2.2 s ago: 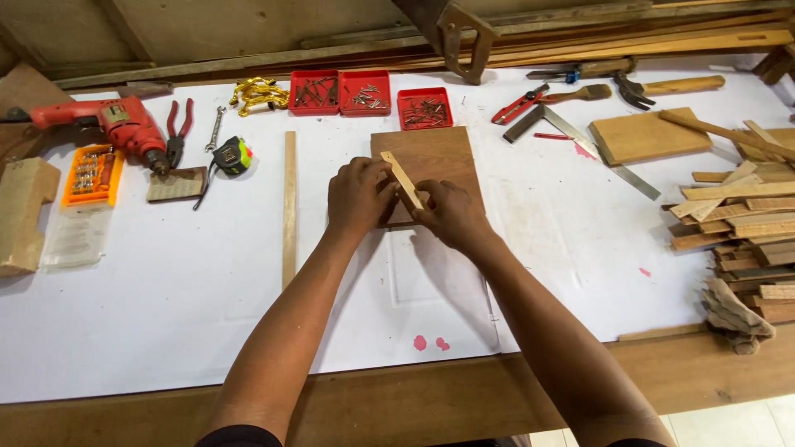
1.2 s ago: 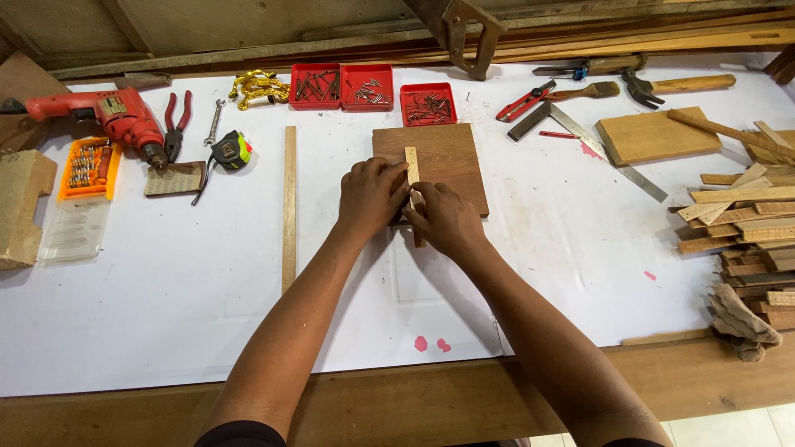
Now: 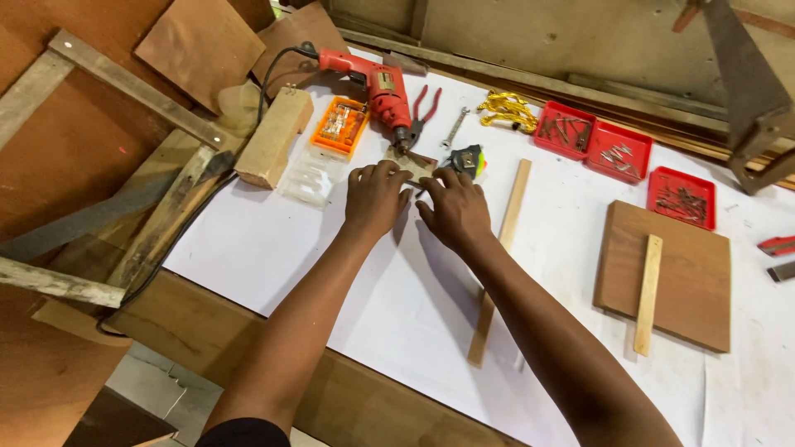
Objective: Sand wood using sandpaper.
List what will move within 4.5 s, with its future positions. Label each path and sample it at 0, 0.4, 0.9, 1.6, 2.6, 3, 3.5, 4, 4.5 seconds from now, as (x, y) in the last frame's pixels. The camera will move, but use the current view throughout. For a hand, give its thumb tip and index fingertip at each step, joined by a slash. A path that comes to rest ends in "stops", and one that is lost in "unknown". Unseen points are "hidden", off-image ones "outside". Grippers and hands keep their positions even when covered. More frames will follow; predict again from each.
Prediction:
short light wooden strip: (647, 294) (647, 294) (647, 294) (647, 294) (647, 294) (653, 286) (650, 285) (640, 277) (642, 280)
maroon sandpaper piece: (410, 166) (413, 170) (428, 190) (532, 230) (619, 281) (626, 257) (624, 255) (611, 274) (624, 239)
left hand: (407, 193)/(407, 175) (397, 176)/(399, 172) (421, 199)/(418, 181) (547, 232)/(540, 212) (638, 318)/(637, 270) (641, 324)/(638, 229) (640, 318)/(637, 224) (625, 308)/(611, 233) (639, 290)/(621, 210)
right hand: (420, 206)/(425, 183) (420, 184)/(420, 179) (445, 194)/(442, 185) (571, 237)/(570, 216) (656, 311)/(657, 275) (642, 307)/(657, 256) (645, 301)/(654, 257) (648, 305)/(641, 282) (658, 266)/(654, 245)

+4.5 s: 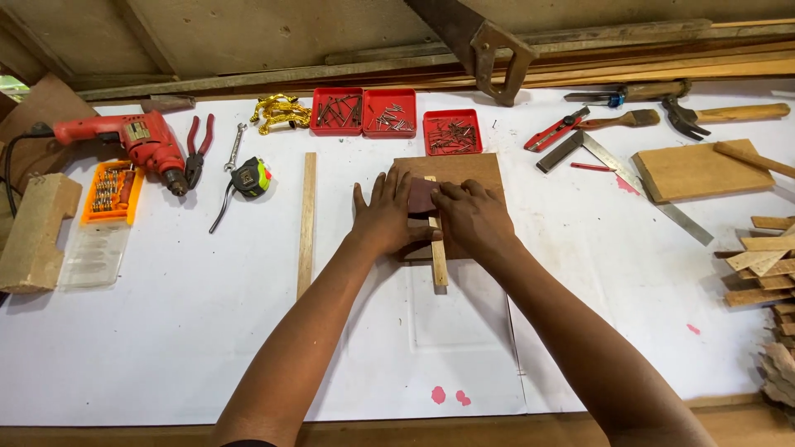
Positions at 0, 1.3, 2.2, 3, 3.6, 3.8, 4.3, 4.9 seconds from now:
maroon sandpaper piece: (425, 196) (428, 214) (430, 234) (431, 189) (425, 224) (426, 243) (426, 207) (427, 197)
left hand: (442, 240)/(407, 172) (455, 268)/(423, 203) (458, 294)/(427, 226) (451, 248)/(425, 182) (456, 294)/(423, 220) (457, 318)/(421, 239) (457, 270)/(421, 202) (455, 262)/(423, 193)
right hand: (443, 212)/(436, 195) (444, 234)/(434, 203) (452, 249)/(435, 228) (443, 205)/(436, 185) (446, 241)/(430, 220) (451, 261)/(431, 243) (438, 231)/(429, 205) (440, 217)/(431, 193)

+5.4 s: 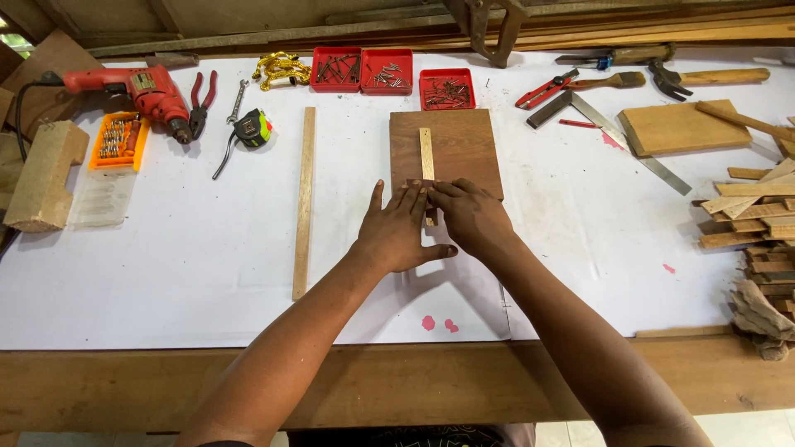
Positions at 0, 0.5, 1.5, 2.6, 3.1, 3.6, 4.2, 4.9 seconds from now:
maroon sandpaper piece: (427, 191) (434, 145) (427, 190) (427, 138) (425, 180) (427, 175) (428, 132) (425, 184)
left hand: (457, 256)/(424, 186) (458, 201)/(431, 143) (456, 255)/(424, 187) (445, 195)/(425, 138) (454, 245)/(424, 178) (456, 236)/(424, 172) (449, 187)/(427, 133) (458, 251)/(423, 184)
right hand: (451, 210)/(431, 191) (445, 166)/(438, 143) (436, 213)/(432, 188) (439, 162)/(435, 142) (435, 208)/(429, 183) (436, 201)/(431, 175) (439, 158)/(436, 133) (435, 211)/(431, 186)

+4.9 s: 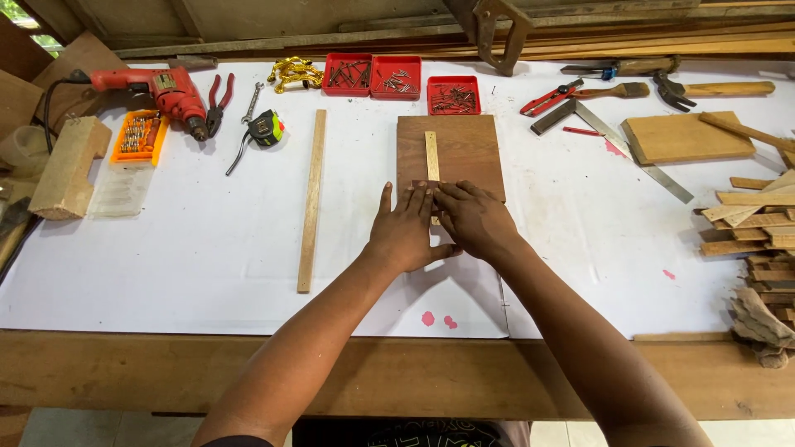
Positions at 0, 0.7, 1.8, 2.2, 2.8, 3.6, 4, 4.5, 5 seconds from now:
maroon sandpaper piece: (431, 189) (435, 162) (432, 185) (435, 191) (485, 179) (504, 182) stops
left hand: (462, 254)/(429, 188) (464, 217)/(432, 158) (461, 249)/(428, 185) (468, 247)/(433, 188) (506, 228)/(480, 170) (452, 212)/(437, 183) (442, 193)/(442, 185) (426, 193)/(423, 183) (434, 190)/(429, 176)
right hand: (440, 215)/(436, 190) (442, 182)/(441, 162) (439, 208)/(435, 186) (454, 217)/(440, 192) (497, 194)/(491, 169) (451, 187)/(448, 174) (440, 181)/(439, 170) (430, 195)/(427, 182) (442, 193)/(436, 170)

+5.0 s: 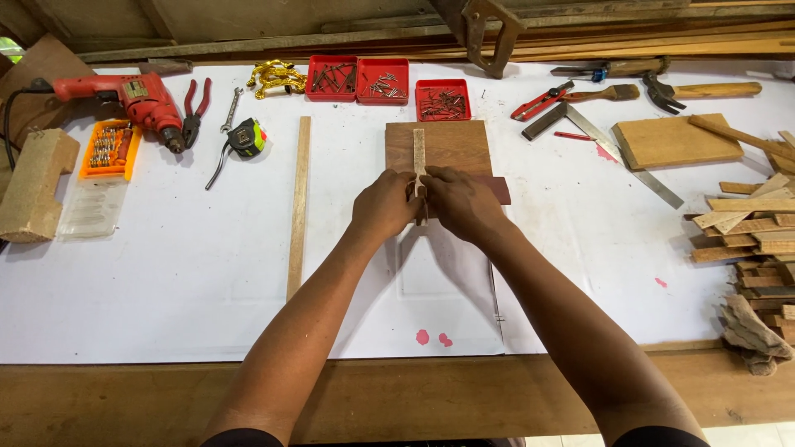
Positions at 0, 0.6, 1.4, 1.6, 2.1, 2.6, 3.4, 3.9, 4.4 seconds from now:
maroon sandpaper piece: (494, 191) (473, 188) (426, 169) (425, 158) (423, 165) (417, 190) (419, 146) (418, 190) (421, 186)
left hand: (422, 200)/(416, 184) (470, 198)/(467, 177) (436, 214)/(414, 145) (435, 219)/(416, 140) (435, 219)/(414, 143) (430, 219)/(405, 149) (434, 226)/(399, 142) (431, 221)/(397, 150) (434, 231)/(397, 155)
right hand: (430, 203)/(424, 179) (479, 199)/(474, 178) (434, 197)/(427, 160) (434, 198)/(426, 148) (433, 190)/(426, 158) (435, 200)/(424, 186) (436, 155)/(424, 141) (432, 206)/(426, 187) (437, 198)/(427, 181)

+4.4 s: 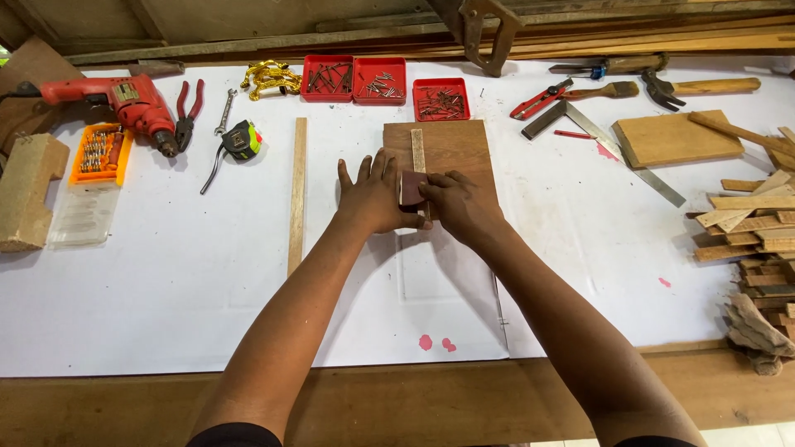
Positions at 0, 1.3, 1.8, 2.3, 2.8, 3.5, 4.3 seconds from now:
maroon sandpaper piece: (416, 189) (416, 198) (415, 159) (415, 146) (419, 200) (414, 151) (419, 197)
left hand: (430, 236)/(392, 158) (431, 236)/(389, 159) (435, 238)/(396, 154) (436, 238)/(395, 149) (432, 236)/(402, 158) (435, 235)/(407, 147) (434, 234)/(403, 155)
right hand: (432, 202)/(422, 185) (435, 213)/(424, 199) (431, 170)/(423, 156) (433, 156)/(421, 145) (436, 215)/(424, 206) (431, 163)/(421, 151) (436, 212)/(426, 202)

